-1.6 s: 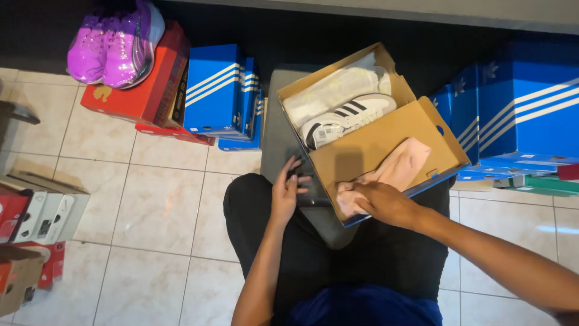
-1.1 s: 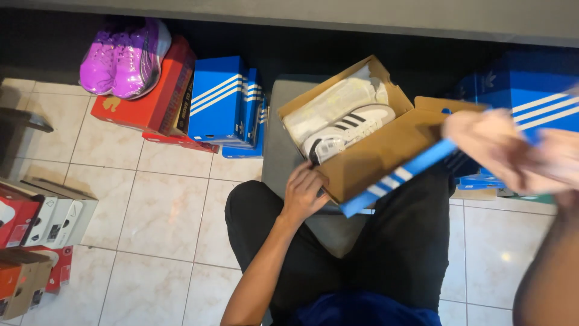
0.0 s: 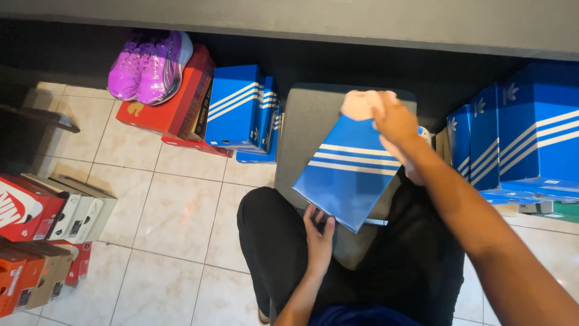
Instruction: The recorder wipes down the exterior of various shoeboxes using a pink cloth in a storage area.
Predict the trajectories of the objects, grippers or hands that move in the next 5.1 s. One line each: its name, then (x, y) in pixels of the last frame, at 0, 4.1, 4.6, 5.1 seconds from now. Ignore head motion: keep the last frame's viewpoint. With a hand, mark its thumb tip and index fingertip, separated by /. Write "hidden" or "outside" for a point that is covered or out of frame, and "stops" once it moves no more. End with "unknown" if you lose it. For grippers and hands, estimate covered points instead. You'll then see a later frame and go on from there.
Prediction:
blue Adidas shoebox with white stripes: (351, 167) outside outside outside
pink cloth: (369, 109) outside (333, 14) (208, 70)
right hand: (366, 111)/(375, 100) outside outside (210, 66)/(185, 56)

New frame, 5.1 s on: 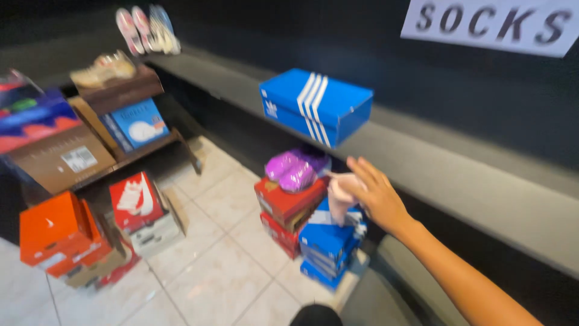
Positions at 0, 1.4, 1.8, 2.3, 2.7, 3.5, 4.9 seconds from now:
pink cloth: (344, 195) (411, 304) (411, 304) (411, 304) (411, 304) (411, 304) outside
blue Adidas shoebox with white stripes: hidden outside outside outside outside outside (481, 307)
right hand: (356, 195)/(343, 182) outside outside outside outside outside outside

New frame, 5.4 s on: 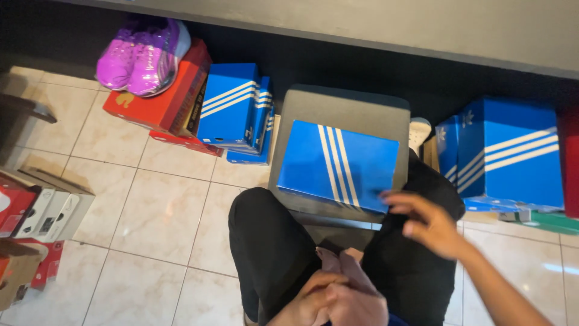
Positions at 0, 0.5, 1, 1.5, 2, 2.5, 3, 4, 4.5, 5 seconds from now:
pink cloth: (351, 276) (372, 254) (361, 186) (370, 198) (318, 158) (375, 199) (339, 171) (357, 182) (344, 128) (365, 159)
blue Adidas shoebox with white stripes: (337, 167) (337, 167) (337, 167) (337, 167) (337, 167) (338, 176) (340, 177) (340, 181) (341, 179) (345, 179)
left hand: (334, 290)/(345, 281) (370, 262)/(365, 261) (270, 180)/(284, 173) (288, 206)/(283, 206) (328, 234)/(313, 216) (315, 184)/(307, 167) (292, 183)/(294, 176) (286, 185)/(296, 178) (286, 187)/(299, 180) (320, 196)/(302, 172)
right hand: (407, 230)/(384, 203) (364, 265)/(386, 232) (441, 170)/(420, 150) (401, 198)/(384, 202) (295, 160)/(292, 138) (356, 219)/(369, 214) (314, 186)/(320, 168) (376, 187)/(374, 160) (316, 154)/(318, 128) (350, 183)/(367, 146)

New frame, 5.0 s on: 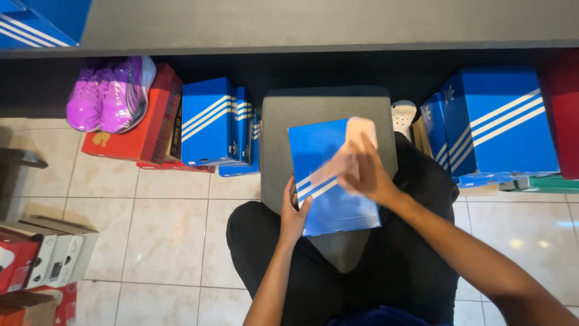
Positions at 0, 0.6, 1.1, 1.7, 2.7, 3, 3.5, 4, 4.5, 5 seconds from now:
pink cloth: (351, 152) (362, 195) (336, 111) (377, 182) (364, 183) (355, 205) (313, 154) (307, 179) (296, 151) (311, 201)
blue Adidas shoebox with white stripes: (333, 177) (332, 177) (336, 172) (328, 172) (317, 186) stops
left hand: (311, 198)/(290, 176) (308, 194)/(292, 174) (291, 212)/(278, 204) (278, 158)/(270, 143) (301, 200)/(273, 190) (294, 185)/(278, 169) (264, 185)/(277, 168) stops
right hand: (339, 179)/(351, 140) (356, 203)/(370, 186) (315, 130)/(319, 114) (373, 180)/(384, 171) (355, 185)/(369, 180) (340, 208)/(363, 197) (298, 197)/(286, 172) (303, 220)/(285, 197) (298, 181)/(284, 164) (327, 211)/(320, 206)

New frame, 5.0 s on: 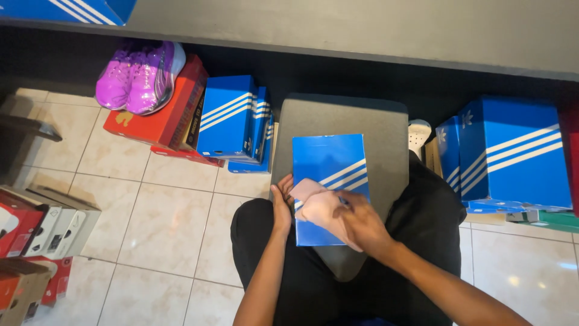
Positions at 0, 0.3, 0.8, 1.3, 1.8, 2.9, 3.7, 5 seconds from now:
pink cloth: (321, 206) (310, 186) (333, 190) (350, 226) (350, 226) (350, 226) (350, 226) (335, 228)
right hand: (337, 217)/(331, 211) (301, 223)/(293, 195) (349, 194)/(340, 185) (417, 175)/(425, 178) (424, 171)/(429, 179) (417, 171)/(426, 177) (419, 169)/(431, 180) (335, 243)/(322, 225)

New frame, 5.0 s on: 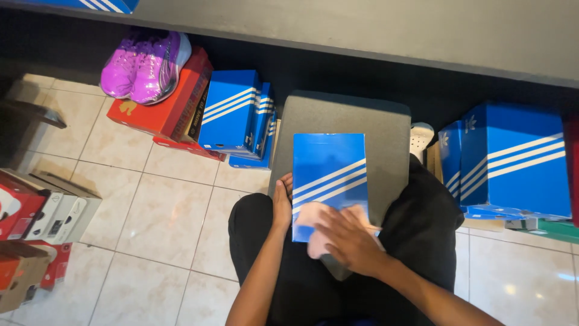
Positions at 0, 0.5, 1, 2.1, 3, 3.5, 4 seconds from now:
pink cloth: (330, 226) (351, 131) (342, 214) (353, 163) (327, 143) (401, 186) (312, 172)
blue Adidas shoebox with white stripes: (330, 187) (334, 188) (338, 183) (336, 186) (336, 186) (344, 171) (348, 171)
left hand: (277, 182)/(292, 175) (304, 222)/(293, 201) (299, 211)/(296, 195) outside (314, 251)/(303, 240) (301, 166)/(288, 145) (319, 244)/(307, 228)
right hand: (329, 241)/(317, 222) (352, 142)/(359, 128) (333, 225)/(324, 203) (336, 170)/(333, 150) (319, 157)/(315, 139) (400, 180)/(402, 180) (304, 179)/(293, 164)

